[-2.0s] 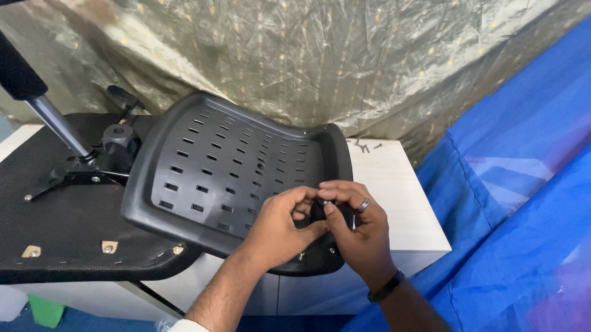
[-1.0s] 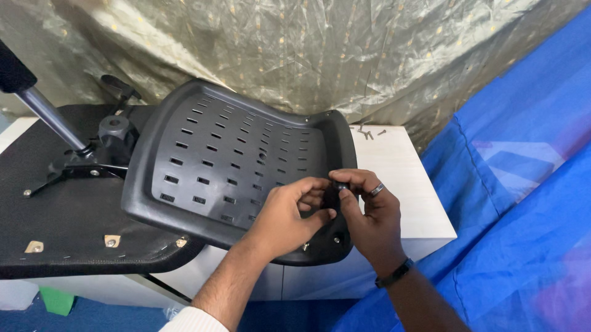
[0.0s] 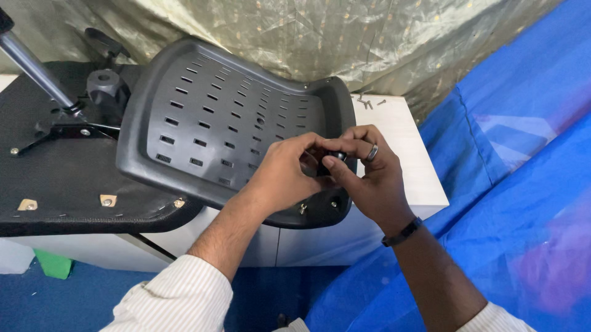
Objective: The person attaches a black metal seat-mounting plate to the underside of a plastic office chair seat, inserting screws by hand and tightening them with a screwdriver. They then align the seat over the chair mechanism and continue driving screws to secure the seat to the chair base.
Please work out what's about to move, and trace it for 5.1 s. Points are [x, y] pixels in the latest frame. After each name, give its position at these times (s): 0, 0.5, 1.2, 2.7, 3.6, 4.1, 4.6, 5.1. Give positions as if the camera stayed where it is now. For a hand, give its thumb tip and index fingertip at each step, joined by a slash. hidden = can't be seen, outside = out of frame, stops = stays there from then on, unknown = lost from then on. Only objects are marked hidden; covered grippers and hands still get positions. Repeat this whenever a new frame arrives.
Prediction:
black-handled screwdriver: [327, 166] [322, 161] [295, 166] [251, 170] [272, 148] [312, 130] [315, 135] [310, 136]
small silver screw: [303, 209] [303, 209] [304, 206] [296, 161] [329, 121] [368, 122] [358, 132] [355, 129]
left hand: [333, 182]/[328, 155] [326, 184]/[325, 155] [325, 170]/[287, 155] [263, 146]/[254, 147] [286, 116]/[283, 126] [324, 104]/[319, 114] [330, 110]/[321, 111] [321, 109]/[320, 115]
right hand: [328, 161]/[326, 143] [334, 157]/[331, 134] [305, 216]/[312, 193] [298, 178]/[303, 176] [328, 140]/[331, 137] [368, 134]/[369, 130] [359, 138]/[360, 139] [361, 135]/[363, 133]

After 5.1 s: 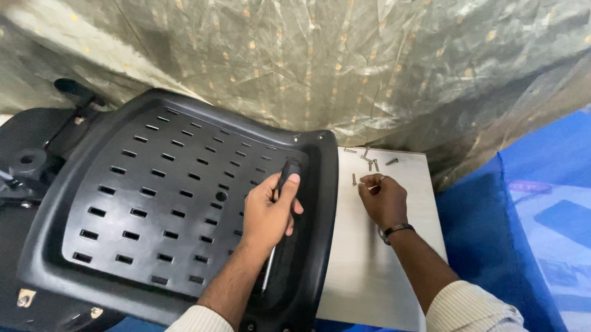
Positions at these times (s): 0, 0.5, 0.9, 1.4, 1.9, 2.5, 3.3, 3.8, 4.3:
black-handled screwdriver: [281, 212] [278, 218] [278, 237] [292, 243] [288, 244] [281, 247] [281, 249] [260, 268] [263, 272]
left hand: [295, 179]/[299, 179] [291, 209]/[279, 188] [267, 264]/[276, 236] [281, 283]/[289, 267] [281, 279]/[286, 267] [277, 276]/[282, 266] [275, 278]/[276, 261] [272, 283]/[283, 252] [276, 290]/[276, 251]
right hand: [361, 187]/[363, 184] [300, 182]/[306, 170] [269, 217]/[291, 184] [270, 242]/[289, 209] [257, 250]/[272, 213] [251, 251]/[274, 223] [260, 259]/[276, 218] [272, 263]/[264, 235] [268, 260]/[260, 242]

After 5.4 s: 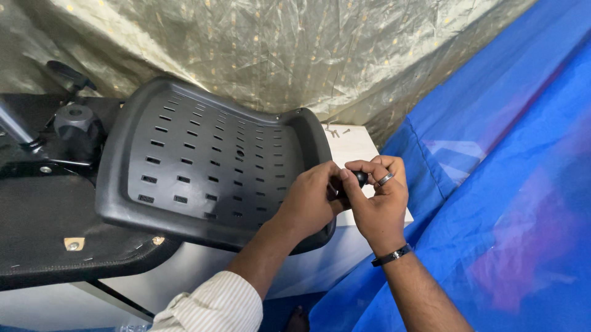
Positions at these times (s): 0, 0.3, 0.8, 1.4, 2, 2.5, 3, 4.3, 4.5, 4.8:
left hand: [350, 199]/[339, 181] [352, 194]/[352, 170] [349, 190]/[351, 157] [349, 193]/[342, 173] [349, 194]/[348, 176] [351, 196]/[344, 173] [359, 193]/[351, 173] [347, 193]/[348, 174] [349, 199]/[344, 170] [350, 195]/[344, 170]
right hand: [344, 175]/[350, 164] [355, 173]/[353, 160] [357, 169]/[357, 156] [350, 172]/[351, 163] [346, 172]/[347, 163] [353, 173]/[354, 156] [361, 172]/[354, 162] [351, 171]/[348, 161] [347, 173]/[348, 161] [345, 174]/[349, 161]

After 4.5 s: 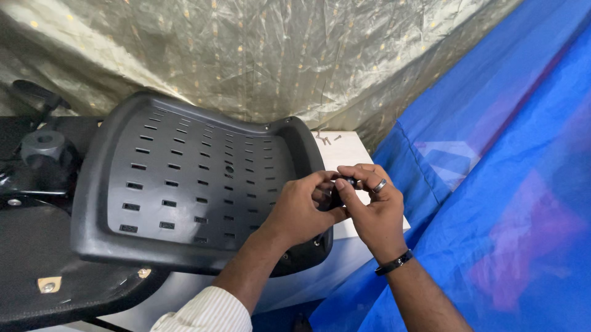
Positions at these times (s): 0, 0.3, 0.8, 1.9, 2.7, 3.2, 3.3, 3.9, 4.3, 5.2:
left hand: [343, 212]/[337, 181] [345, 207]/[337, 180] [348, 208]/[343, 176] [340, 210]/[336, 192] [297, 236]/[305, 237] [308, 234]/[310, 237] stops
right hand: [341, 184]/[341, 171] [338, 185]/[342, 172] [338, 183]/[340, 170] [348, 181]/[349, 166] [356, 171]/[355, 159] [342, 177]/[339, 160] [335, 177]/[340, 162] [337, 177]/[342, 162] [347, 174]/[348, 158] [342, 169]/[342, 161]

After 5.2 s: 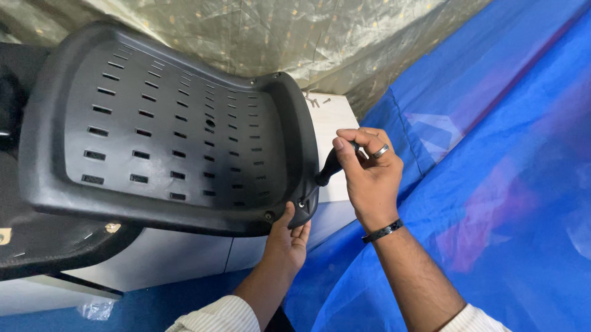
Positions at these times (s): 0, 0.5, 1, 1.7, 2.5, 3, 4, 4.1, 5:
black-handled screwdriver: [328, 171] [325, 171] [329, 175] [335, 166] [307, 153] [289, 167] [336, 169] [335, 167] [333, 173]
left hand: [289, 203]/[293, 207] [285, 203]/[292, 209] [283, 209]/[303, 234] [345, 178]/[328, 166] [321, 158]/[313, 149] [301, 171]/[291, 168] [324, 199]/[321, 194] [321, 197]/[317, 195] [321, 203]/[317, 198]
right hand: [339, 142]/[341, 133] [338, 143]/[336, 140] [339, 148]/[344, 136] [338, 145]/[341, 136] [363, 172]/[351, 161] [323, 201]/[309, 208] [345, 154]/[348, 144] [343, 154]/[346, 145] [337, 154]/[351, 137]

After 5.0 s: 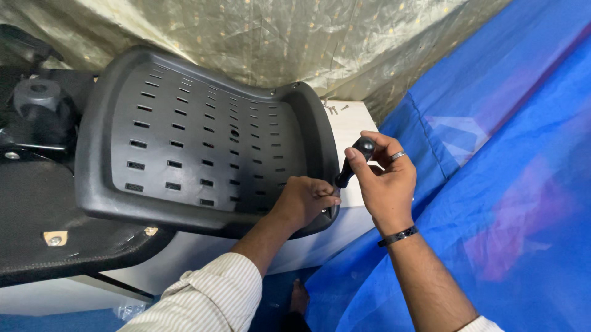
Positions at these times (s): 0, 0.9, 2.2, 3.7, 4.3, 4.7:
left hand: [337, 202]/[333, 198] [301, 208]/[313, 223] [308, 203]/[313, 209] [302, 200]/[308, 206] stops
right hand: [349, 152]/[362, 135] [354, 144]/[365, 144] [349, 160]/[356, 157] [346, 171]/[346, 153] [334, 123]/[350, 143] [352, 159]/[357, 144]

